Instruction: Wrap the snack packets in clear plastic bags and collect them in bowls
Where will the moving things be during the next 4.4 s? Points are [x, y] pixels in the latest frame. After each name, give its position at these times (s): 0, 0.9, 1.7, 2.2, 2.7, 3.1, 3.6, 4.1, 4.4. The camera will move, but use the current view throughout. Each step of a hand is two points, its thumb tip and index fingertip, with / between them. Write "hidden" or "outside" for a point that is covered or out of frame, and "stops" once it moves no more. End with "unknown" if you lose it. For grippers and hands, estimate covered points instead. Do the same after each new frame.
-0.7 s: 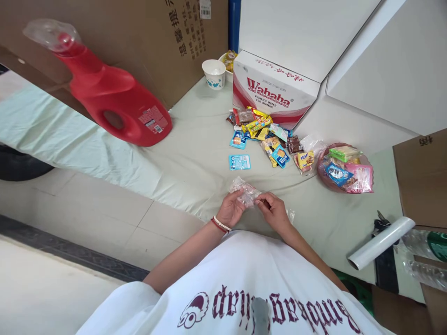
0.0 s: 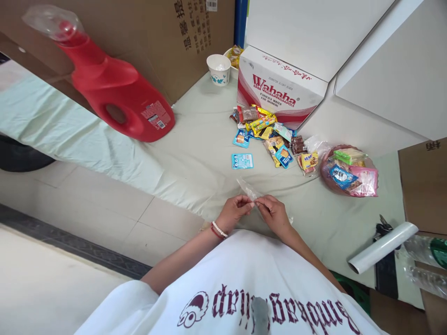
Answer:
clear plastic bag: [249, 191] [263, 194] [266, 206] [269, 204] [279, 202] [280, 200] [296, 147] [272, 189] [272, 185]
left hand: [256, 205]/[251, 204] [257, 198]/[256, 203] [257, 196]/[252, 202] [258, 199]/[252, 205] [279, 200]/[277, 186] [273, 187]/[269, 190] [268, 135]/[260, 139] [259, 209]/[254, 213] [261, 195]/[255, 191]
right hand: [258, 203]/[251, 203] [265, 198]/[264, 202] [271, 198]/[273, 200] [281, 187]/[279, 185] [281, 193]/[280, 181] [293, 189]/[290, 188] [331, 142]/[330, 142] [287, 219]/[281, 215] [284, 198]/[285, 206]

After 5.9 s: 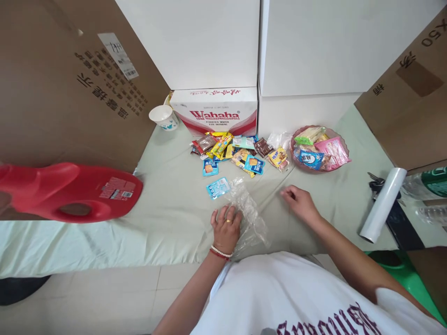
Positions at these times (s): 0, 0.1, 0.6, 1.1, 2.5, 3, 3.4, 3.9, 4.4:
clear plastic bag: [249, 216] [248, 214] [262, 210] [256, 213] [255, 213] [256, 220] [255, 219] [250, 220] [249, 221]
yellow snack packet with black stripe: [241, 162] [241, 162] [241, 162] [252, 167] [245, 212] [245, 212] [245, 212] [243, 214] [247, 212]
yellow snack packet with blue lettering: [278, 157] [278, 157] [278, 157] [278, 157] [278, 157] [282, 160] [248, 202] [244, 207] [248, 208]
left hand: [235, 219]/[242, 214] [237, 219]/[243, 212] [239, 219]/[232, 201] [241, 219]/[232, 201] [229, 225]/[229, 212] [223, 225]/[220, 211] [226, 221]/[226, 206] [227, 222]/[226, 207] [226, 233]/[234, 219]
right hand: [279, 193]/[281, 198] [257, 194]/[261, 193] [286, 186]/[287, 188] [243, 170]/[248, 157] [269, 145]/[263, 142] [286, 161]/[280, 155] [252, 205]/[246, 193] [249, 216]/[238, 205] [259, 226]/[248, 205]

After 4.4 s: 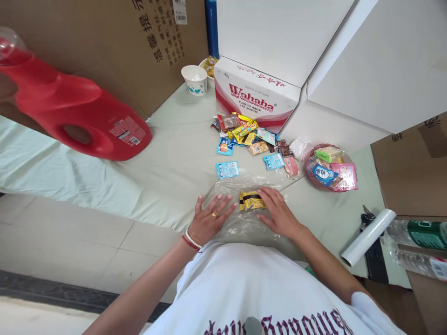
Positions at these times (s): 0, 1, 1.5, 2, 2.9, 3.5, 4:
clear plastic bag: [250, 210] [256, 196] [254, 196] [239, 201] [267, 198] [272, 207] [375, 168]
yellow snack packet with black stripe: [251, 201] [252, 199] [252, 199] [248, 200] [263, 198] [270, 207] [365, 169]
yellow snack packet with blue lettering: [252, 198] [254, 197] [254, 197] [249, 197] [263, 197] [272, 204] [370, 166]
left hand: [224, 214]/[235, 204] [227, 190]/[224, 197] [228, 189]/[221, 180] [216, 196]/[220, 195] [255, 197]/[260, 191] [276, 209]/[275, 193] [225, 215]/[224, 207]
right hand: [259, 218]/[256, 195] [278, 186]/[279, 189] [254, 177]/[251, 177] [255, 206]/[243, 208] [272, 196]/[269, 195] [270, 214]/[263, 206] [367, 171]/[362, 165]

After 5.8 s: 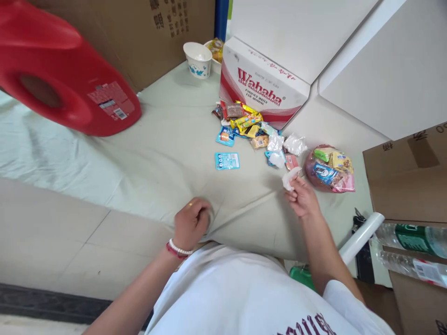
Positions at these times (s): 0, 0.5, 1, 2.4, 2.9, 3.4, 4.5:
clear plastic bag: [291, 178] [254, 201] [258, 201] [250, 210] [246, 224] [246, 217] [256, 224]
left hand: [206, 210]/[212, 212] [258, 205]/[249, 209] [243, 203]/[238, 209] [225, 194]/[221, 199] [236, 204]/[234, 211] [216, 194]/[209, 200] [245, 203]/[245, 207]
right hand: [288, 179]/[291, 180] [263, 202]/[264, 200] [276, 199]/[277, 203] [281, 218]/[281, 223] [248, 214]/[243, 210] [274, 217]/[274, 217] [262, 204]/[259, 203]

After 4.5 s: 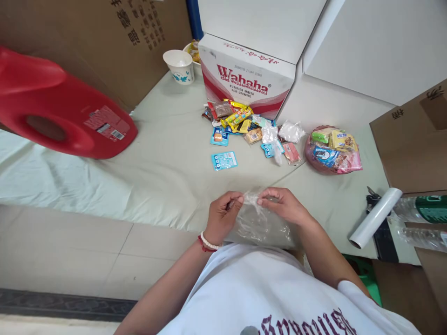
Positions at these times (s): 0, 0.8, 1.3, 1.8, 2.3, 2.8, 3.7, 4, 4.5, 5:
clear plastic bag: [257, 218] [249, 198] [261, 183] [258, 188] [257, 193] [260, 185] [259, 187] [254, 184] [252, 182] [245, 186]
orange cracker packet: [254, 136] [254, 136] [254, 136] [248, 136] [251, 177] [257, 186] stops
left hand: [242, 199]/[244, 202] [216, 190]/[211, 187] [239, 180]/[241, 170] [242, 196]/[241, 178] [238, 185]/[236, 171] [235, 181]/[231, 185] [230, 227]/[247, 216] [227, 196]/[228, 202] [245, 212]/[257, 206] [243, 195]/[252, 191]
right hand: [260, 197]/[259, 197] [275, 184]/[273, 182] [292, 178]/[289, 175] [253, 138]/[248, 132] [254, 183]/[250, 168] [265, 211]/[264, 198] [286, 200]/[280, 200] [284, 184]/[281, 185] [273, 153]/[270, 152] [254, 177]/[250, 181]

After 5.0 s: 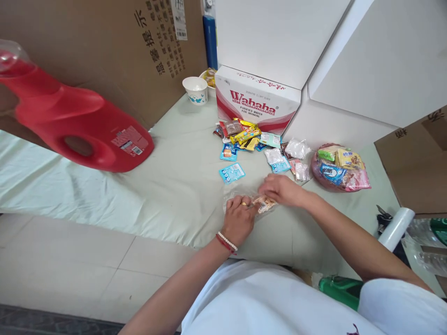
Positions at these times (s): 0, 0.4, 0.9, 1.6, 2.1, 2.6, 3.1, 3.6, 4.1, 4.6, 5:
clear plastic bag: [254, 202] [257, 207] [261, 203] [267, 196] [259, 196] [282, 211] [358, 173] stops
orange cracker packet: [264, 203] [262, 204] [263, 202] [260, 198] [257, 195] [283, 210] [357, 173] stops
folded clear plastic bag: [302, 171] [302, 171] [302, 171] [302, 171] [302, 171] [302, 171] [302, 171] [302, 171] [300, 169] [282, 204] [270, 208]
left hand: [251, 210]/[260, 207] [232, 200]/[229, 194] [255, 205]/[256, 202] [262, 200]/[263, 200] [256, 196]/[250, 193] [273, 237]/[287, 221] [240, 221]/[240, 218] [230, 224]/[235, 223] [213, 231]/[219, 234] [257, 221]/[259, 214] [266, 214]/[270, 215]
right hand: [263, 193]/[259, 197] [271, 215]/[264, 220] [275, 202]/[274, 198] [270, 199]/[265, 196] [264, 197]/[262, 197] [293, 215]/[290, 209] [362, 174]/[364, 176] [352, 175]/[351, 183] [306, 173]/[305, 173] [288, 199]/[288, 204] [272, 218]/[270, 215]

